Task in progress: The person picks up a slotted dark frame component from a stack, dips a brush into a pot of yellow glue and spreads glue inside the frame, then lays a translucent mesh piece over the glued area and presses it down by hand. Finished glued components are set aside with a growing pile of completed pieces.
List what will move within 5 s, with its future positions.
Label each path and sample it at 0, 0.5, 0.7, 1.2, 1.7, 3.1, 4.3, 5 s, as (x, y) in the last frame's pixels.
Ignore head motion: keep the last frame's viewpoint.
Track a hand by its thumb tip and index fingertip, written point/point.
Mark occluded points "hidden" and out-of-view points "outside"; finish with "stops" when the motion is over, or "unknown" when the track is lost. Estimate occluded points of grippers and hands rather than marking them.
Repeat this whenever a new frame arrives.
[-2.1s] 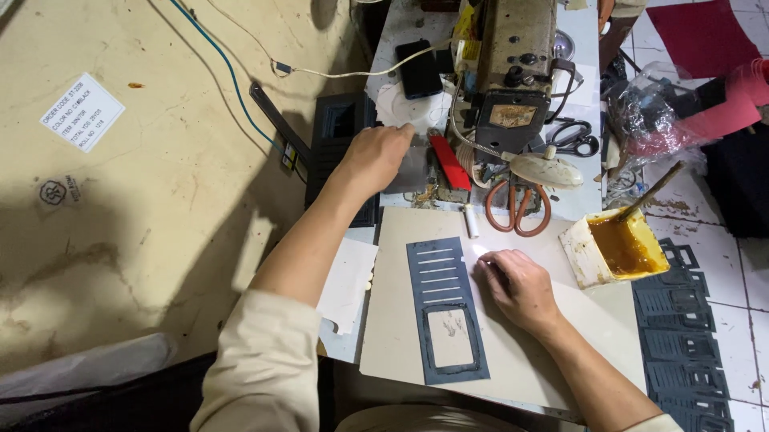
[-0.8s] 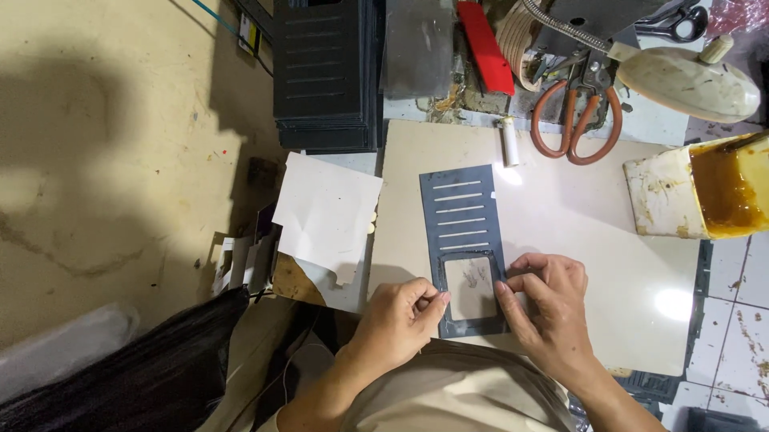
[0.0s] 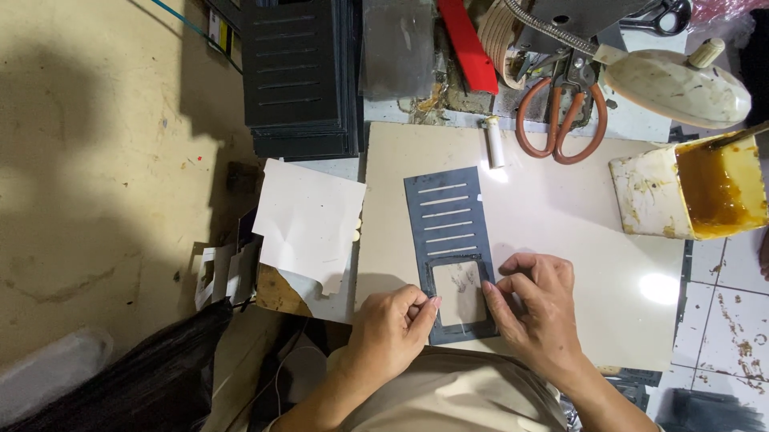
left hand: (439, 303)/(424, 317) (440, 301)/(423, 316) (440, 301)/(422, 318) (438, 300)/(423, 312) (410, 308)/(399, 306) (470, 325)/(460, 274) (432, 361)/(439, 335) (434, 363)/(433, 342)
right hand: (487, 291)/(497, 292) (487, 292)/(497, 293) (486, 292)/(498, 293) (485, 290)/(499, 294) (528, 273)/(542, 268) (472, 263)/(509, 207) (443, 313)/(446, 246) (427, 265)/(437, 192)

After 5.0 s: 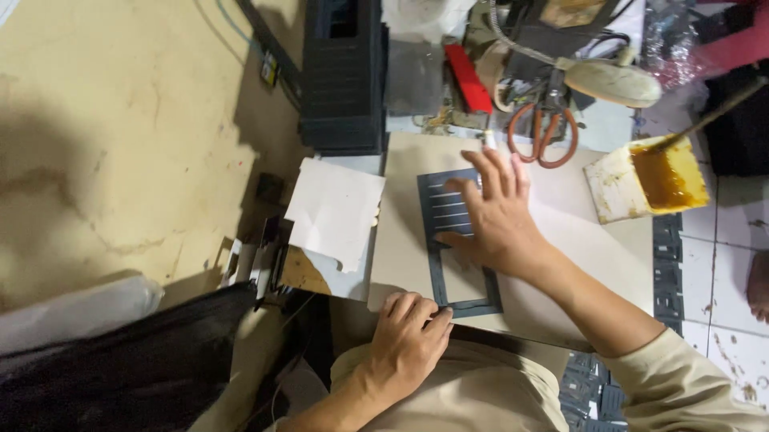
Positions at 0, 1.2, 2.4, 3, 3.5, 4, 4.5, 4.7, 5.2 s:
slotted dark frame panel: (457, 241) (598, 329) (657, 412) (671, 423) hidden hidden hidden hidden hidden
small white glue brush: (489, 142) (489, 142) (489, 142) (489, 142) (489, 142) (567, 177) (751, 221) outside (738, 200)
translucent window sheet: (464, 277) (476, 288) (617, 397) hidden hidden hidden hidden hidden hidden
right hand: (441, 245)/(450, 181) (620, 367)/(614, 343) (643, 418)/(642, 414) (555, 342)/(551, 341) (564, 248)/(579, 229) (560, 204)/(563, 191) (725, 228)/(729, 208) outside (727, 202)/(724, 177)

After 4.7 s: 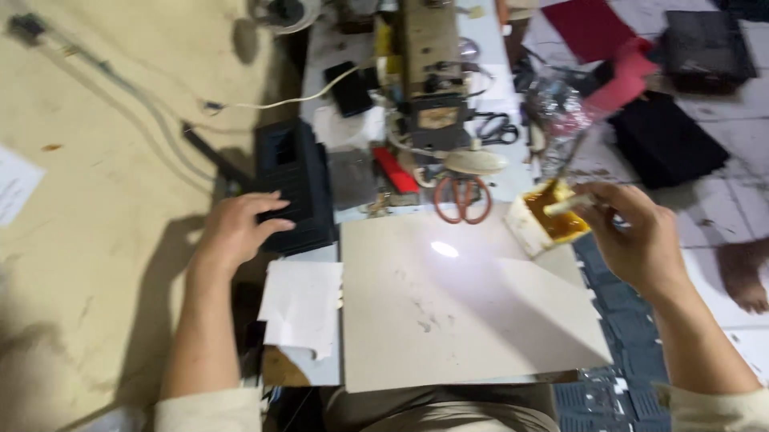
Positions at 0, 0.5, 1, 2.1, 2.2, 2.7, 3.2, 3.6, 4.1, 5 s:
slotted dark frame panel: (286, 179) (286, 179) (281, 176) (429, 302) (428, 301) (420, 299) (420, 299) (420, 299) (435, 304) (436, 284)
small white glue brush: (567, 204) (557, 203) (561, 213) (547, 197) (480, 243) (423, 267) (421, 282) (418, 304) (549, 208) (563, 198)
left hand: (290, 225)/(282, 204) (286, 224)/(280, 205) (267, 197)/(260, 198) (403, 327)/(367, 293) (409, 330)/(374, 296) (412, 337)/(384, 303) (412, 335)/(383, 302) (412, 334)/(382, 301) (397, 293)/(382, 246) (401, 262)/(384, 223)
right hand: (583, 208)/(582, 189) (562, 205)/(554, 188) (565, 205)/(558, 189) (597, 188)/(580, 186) (508, 242)/(503, 237) (443, 273)/(437, 262) (454, 293)/(436, 274) (450, 319)/(436, 303) (577, 214)/(574, 196) (574, 190)/(566, 174)

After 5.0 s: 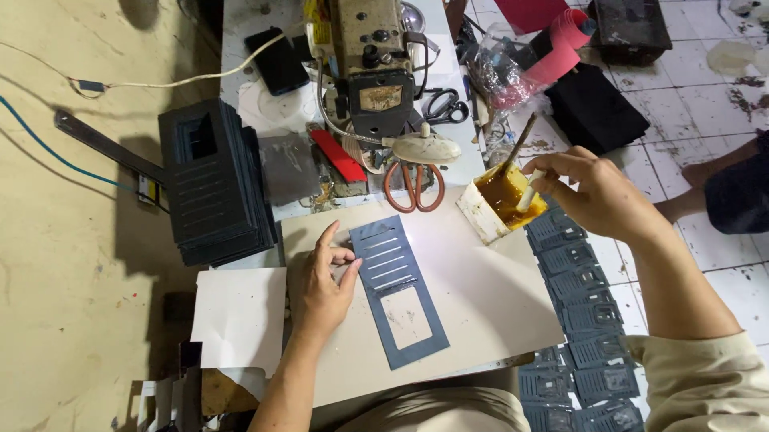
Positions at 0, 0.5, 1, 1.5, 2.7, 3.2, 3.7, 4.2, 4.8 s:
slotted dark frame panel: (398, 289) (398, 289) (398, 289) (398, 289) (428, 282) (410, 291) (410, 291) (410, 291) (400, 322)
small white glue brush: (530, 194) (537, 217) (391, 274) (384, 278) (402, 321) (372, 312) (382, 325) (421, 325) (514, 192)
left hand: (359, 264)/(337, 222) (359, 263)/(338, 221) (361, 263)/(338, 221) (360, 261)/(338, 220) (423, 233)/(437, 222) (353, 324)/(347, 304) (359, 325)/(351, 308) (354, 327)/(346, 315) (355, 261)/(365, 257)
right hand: (538, 183)/(529, 166) (542, 203)/(534, 185) (404, 272)/(390, 258) (393, 279)/(381, 266) (418, 318)/(403, 309) (387, 314)/(367, 303) (405, 334)/(376, 318) (443, 333)/(417, 322) (525, 187)/(515, 174)

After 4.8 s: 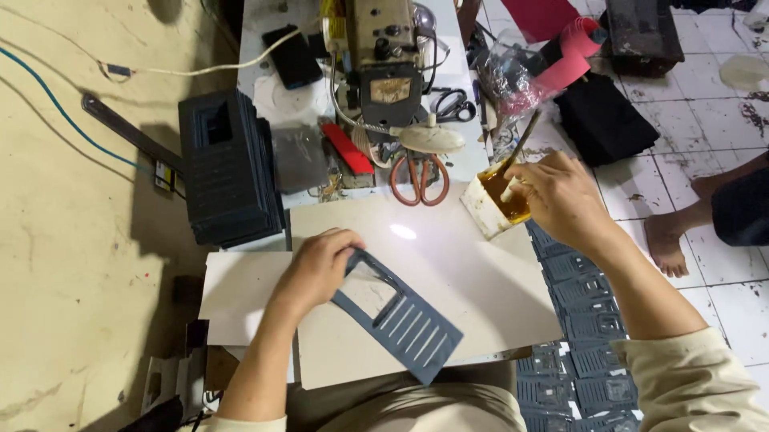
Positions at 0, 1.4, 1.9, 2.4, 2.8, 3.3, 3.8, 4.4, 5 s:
slotted dark frame panel: (394, 312) (372, 302) (372, 302) (372, 302) (396, 302) (377, 315) (395, 285) stops
small white glue brush: (511, 190) (375, 254) (380, 275) (390, 315) (445, 193) (395, 183) (400, 184) (406, 187) (406, 187)
left hand: (353, 252)/(364, 249) (387, 339)/(347, 299) (386, 336)/(346, 299) (384, 335)/(345, 298) (397, 367)/(374, 362) (355, 374)/(349, 367) (400, 211)/(400, 205) (309, 131)/(310, 131) (316, 146)/(306, 123)
right hand: (522, 185)/(512, 172) (370, 252)/(359, 242) (378, 273)/(364, 263) (405, 315)/(374, 298) (450, 207)/(447, 200) (395, 213)/(385, 192) (428, 224)/(428, 217) (429, 227)/(431, 223) (426, 239)/(411, 220)

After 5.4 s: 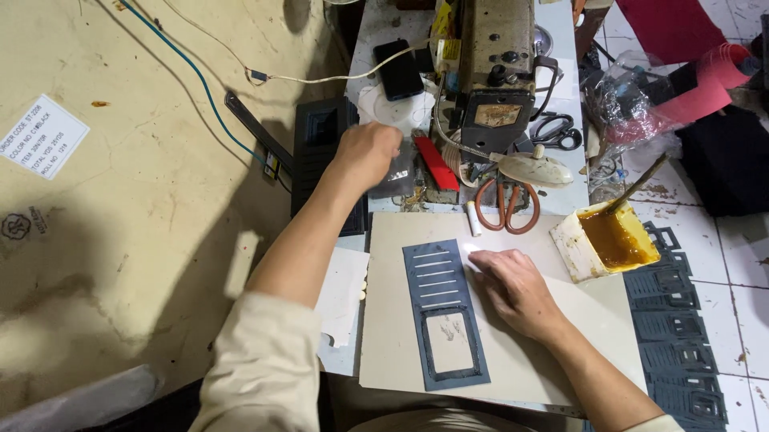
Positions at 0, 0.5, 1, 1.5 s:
translucent window sheet: (394, 172) (441, 379) (442, 342) (441, 347)
left hand: (390, 149)/(390, 151) (428, 357)/(428, 348) (423, 354)/(417, 366) (424, 354)/(412, 365)
right hand: (486, 284)/(471, 256) (472, 372)/(473, 369) (464, 348)/(467, 344) (462, 343)/(468, 342)

